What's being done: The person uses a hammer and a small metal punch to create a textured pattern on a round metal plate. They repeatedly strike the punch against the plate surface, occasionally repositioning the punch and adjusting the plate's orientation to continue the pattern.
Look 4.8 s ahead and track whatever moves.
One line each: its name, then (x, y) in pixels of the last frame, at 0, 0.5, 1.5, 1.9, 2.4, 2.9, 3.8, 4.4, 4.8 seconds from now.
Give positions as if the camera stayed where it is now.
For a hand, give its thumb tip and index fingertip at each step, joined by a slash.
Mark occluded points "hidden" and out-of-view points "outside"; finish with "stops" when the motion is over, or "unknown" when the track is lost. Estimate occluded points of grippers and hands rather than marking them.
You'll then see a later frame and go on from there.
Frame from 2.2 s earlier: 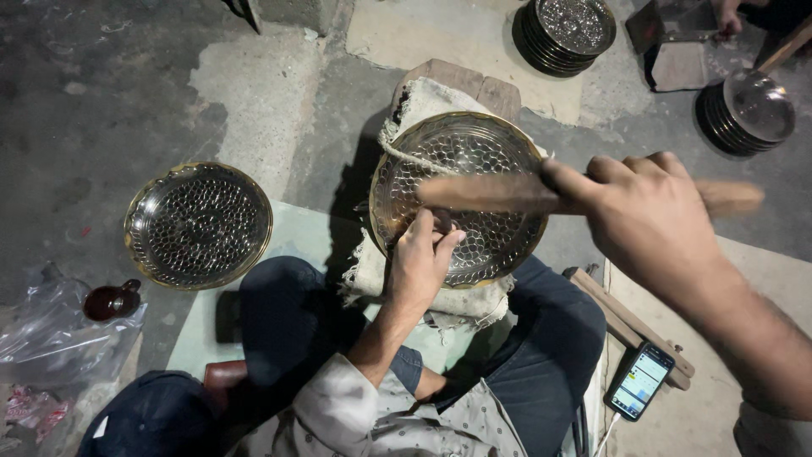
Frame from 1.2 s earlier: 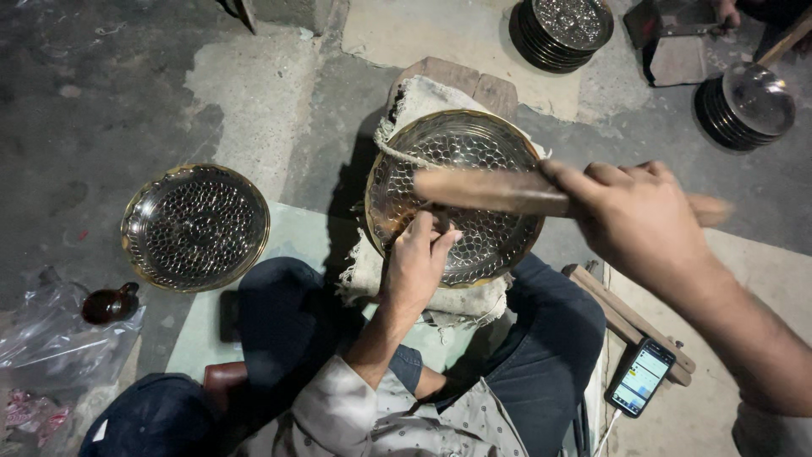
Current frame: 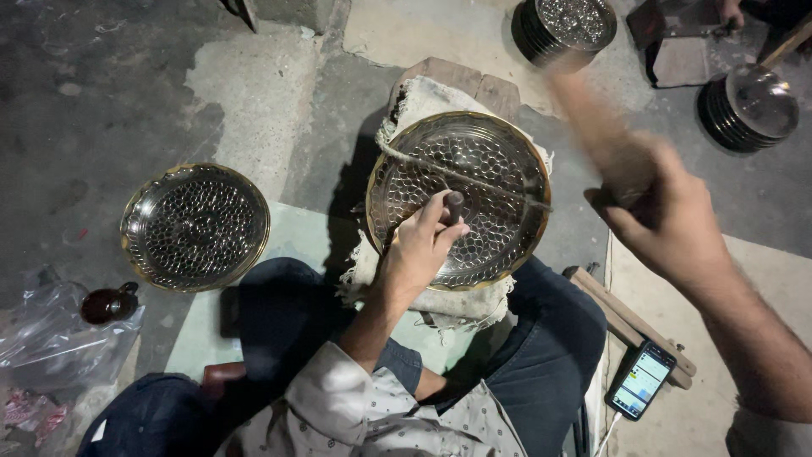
wooden mallet stick: (615, 152) (563, 190) (575, 210) (595, 204) (599, 208) (585, 194) (575, 189) (576, 200) (642, 162)
small metal punch: (453, 207) (450, 209) (451, 212) (453, 207) (464, 199) (464, 202) (467, 200) stops
left hand: (465, 228)/(453, 193) (464, 228)/(453, 196) (462, 229)/(450, 214) (462, 227)/(455, 196) (469, 222)/(466, 190) (471, 224)/(466, 190) (468, 224)/(465, 202) (470, 223)/(458, 215) (469, 221)/(466, 195)
right hand: (601, 199)/(618, 138) (597, 214)/(574, 171) (590, 226)/(576, 177) (613, 215)/(590, 174) (625, 226)/(611, 181) (596, 219)/(600, 166) (594, 225)/(586, 181) (600, 231)/(595, 182) (597, 226)/(619, 161)

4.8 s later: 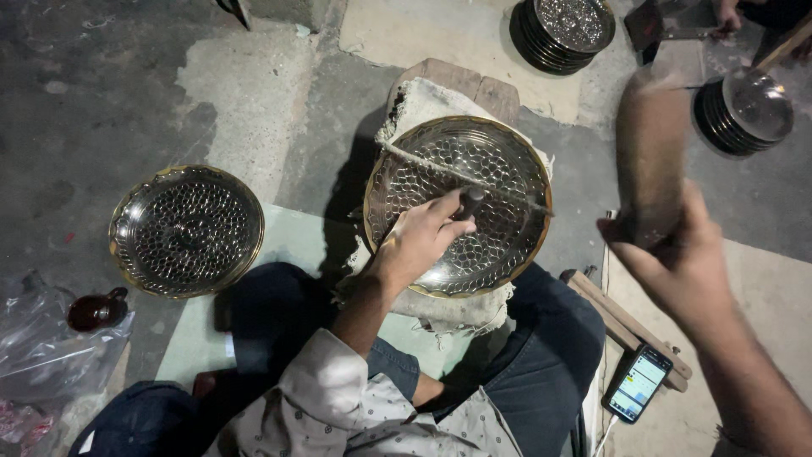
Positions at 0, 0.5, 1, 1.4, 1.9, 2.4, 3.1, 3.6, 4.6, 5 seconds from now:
wooden mallet stick: (651, 171) (618, 294) (610, 238) (631, 214) (624, 225) (621, 229) (638, 218) (574, 252) (614, 326) (680, 312)
small metal punch: (468, 202) (489, 217) (486, 219) (488, 219) (487, 220) (487, 223) (488, 220) (483, 219) (507, 222) (504, 226)
left hand: (471, 228)/(467, 201) (481, 243)/(488, 204) (477, 247)/(483, 212) (477, 250)/(484, 212) (477, 250)/(483, 214) (477, 251)/(486, 218) (476, 248)/(483, 214) (475, 247)/(485, 211) (485, 251)/(509, 211) (483, 252)/(509, 215)
right hand: (603, 236)/(627, 170) (592, 329)/(633, 278) (614, 289)/(636, 238) (607, 282)/(631, 221) (605, 292)/(620, 237) (607, 283)/(621, 236) (599, 285)/(625, 237) (592, 291)/(612, 238) (565, 363)/(607, 337) (592, 327)/(644, 303)

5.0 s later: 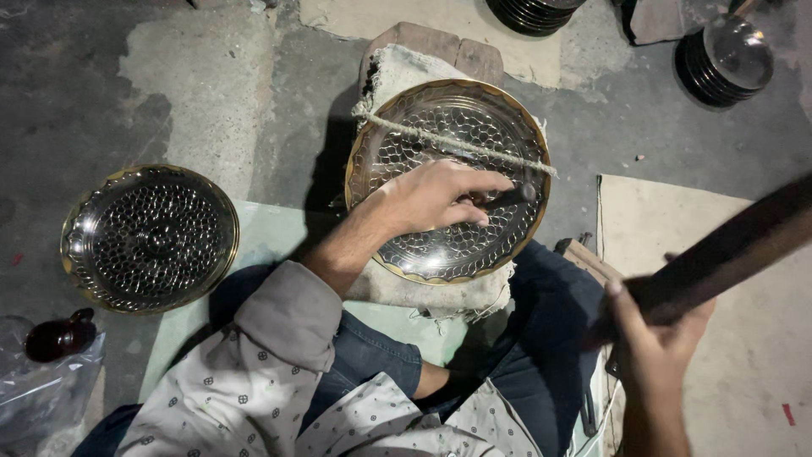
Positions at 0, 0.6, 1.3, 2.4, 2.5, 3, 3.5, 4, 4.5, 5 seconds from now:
wooden mallet stick: (704, 269) (602, 307) (598, 291) (618, 300) (574, 290) (581, 290) (517, 385) (442, 381) stops
small metal punch: (510, 196) (520, 222) (519, 219) (522, 219) (521, 220) (527, 218) (321, 153) (365, 114) (347, 92) (348, 159)
thin rope: (454, 143) (454, 143) (454, 143) (454, 143) (454, 143) (454, 143) (454, 143) (467, 133) (458, 153) (459, 153)
left hand: (489, 226)/(514, 182) (484, 232)/(523, 212) (485, 230)/(524, 213) (487, 230)/(527, 215) (487, 229)/(527, 215) (496, 225)/(531, 206) (347, 170)/(348, 154) (374, 134)/(366, 90) (364, 91)/(361, 84) (358, 178)/(366, 160)
right hand: (610, 294)/(663, 263) (548, 349)/(591, 317) (551, 333)/(595, 295) (552, 335)/(602, 305) (552, 340)/(600, 304) (565, 348)/(604, 318) (523, 426)/(539, 374) (539, 191)/(567, 140) (544, 172)/(545, 157) (523, 303)/(524, 293)

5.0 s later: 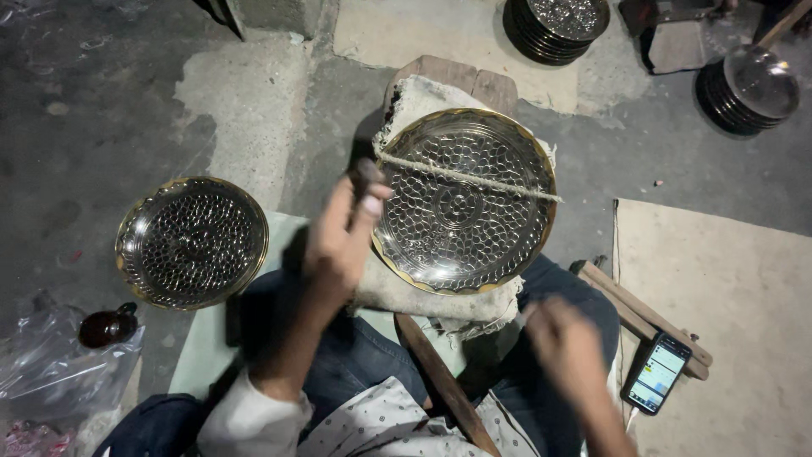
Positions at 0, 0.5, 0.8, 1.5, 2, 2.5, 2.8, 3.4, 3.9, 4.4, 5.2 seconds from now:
wooden mallet stick: (444, 385) (514, 392) (664, 338) (568, 183) (566, 194) (555, 171) (563, 175) (611, 240) (646, 288) (566, 274) (574, 292)
small metal punch: (364, 180) (464, 192) (456, 201) (451, 203) (452, 203) (460, 201) (461, 201) (457, 188) (505, 228) stops
left hand: (372, 197)/(380, 182) (471, 220)/(461, 188) (469, 220)/(458, 193) (466, 219)/(450, 205) (466, 218)/(450, 206) (466, 218)/(454, 205) (468, 218)/(453, 206) (472, 218)/(467, 189) (479, 250)/(507, 219) stops
right hand: (524, 321)/(526, 311) (550, 410)/(545, 386) (647, 410)/(663, 382) (600, 208)/(602, 153) (588, 209)/(573, 158) (578, 205)/(571, 152) (590, 206)/(587, 149) (609, 292)/(624, 251) (574, 322)/(621, 295) (571, 324)/(612, 275) (568, 335)/(606, 294)

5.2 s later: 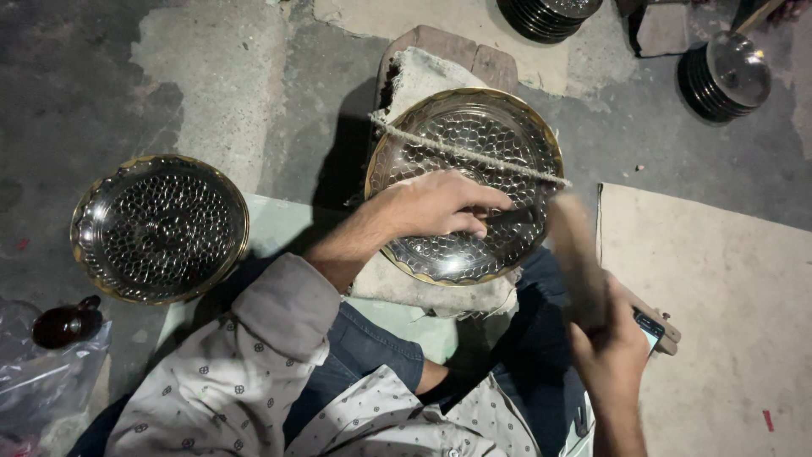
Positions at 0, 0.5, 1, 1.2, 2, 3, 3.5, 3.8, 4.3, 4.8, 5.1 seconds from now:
wooden mallet stick: (581, 279) (593, 284) (689, 285) (596, 258) (605, 269) (618, 281) (617, 286) (600, 307) (565, 272) (588, 286) (583, 286)
small metal punch: (509, 218) (509, 200) (509, 220) (508, 220) (510, 220) (512, 222) (508, 223) (493, 223) (497, 226) stops
left hand: (486, 236)/(515, 207) (493, 231)/(514, 191) (484, 244)/(510, 210) (487, 241)/(509, 209) (488, 241)/(510, 208) (483, 241)/(510, 213) (481, 242)/(507, 212) (473, 246)/(499, 210) (470, 248)/(498, 215) stops
right hand: (569, 320)/(608, 280) (580, 335)/(619, 288) (584, 306)/(628, 283) (572, 312)/(613, 264) (569, 311)/(609, 259) (565, 323)/(599, 277) (571, 329)/(612, 286) (572, 344)/(604, 313) (558, 311)/(592, 270) (556, 321)/(592, 282) (558, 326)/(598, 285)

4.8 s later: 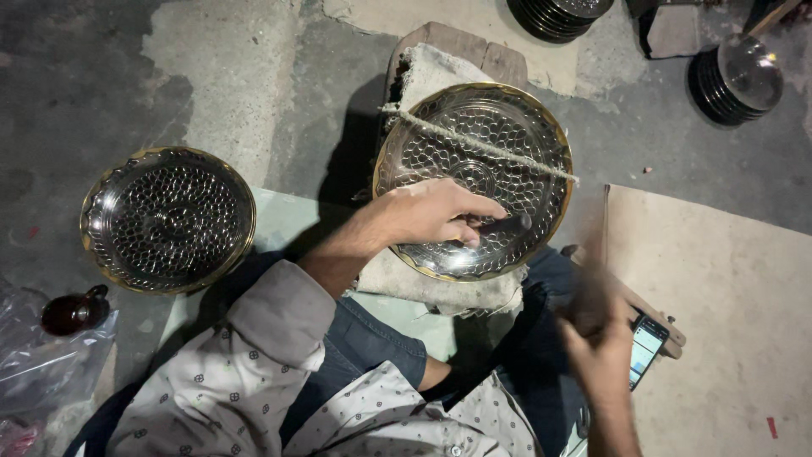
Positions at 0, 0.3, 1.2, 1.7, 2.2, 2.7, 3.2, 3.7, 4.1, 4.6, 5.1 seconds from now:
wooden mallet stick: (594, 286) (589, 285) (571, 287) (575, 279) (563, 251) (573, 145) (564, 169) (542, 160) (543, 162) (586, 172) (609, 253)
small metal punch: (502, 225) (503, 226) (505, 226) (506, 219) (429, 208) (428, 202) (429, 204) (431, 201) (433, 202) (434, 200) (362, 204)
left hand: (475, 246)/(506, 215) (475, 246)/(506, 217) (476, 245)/(506, 217) (487, 234)/(511, 201) (449, 225)/(426, 195) (450, 222)/(426, 194) (450, 222)/(425, 191) (450, 223)/(427, 201) (450, 224)/(430, 207) (449, 221)/(427, 194) (393, 218)/(394, 208)
right hand: (561, 320)/(598, 282) (563, 325)/(604, 285) (561, 331)/(599, 289) (577, 335)/(610, 285) (583, 291)/(593, 241) (591, 188)/(594, 123) (575, 189)/(558, 133) (571, 191)/(555, 140) (574, 194)/(561, 142) (592, 186)/(582, 135) (623, 303)/(637, 246)

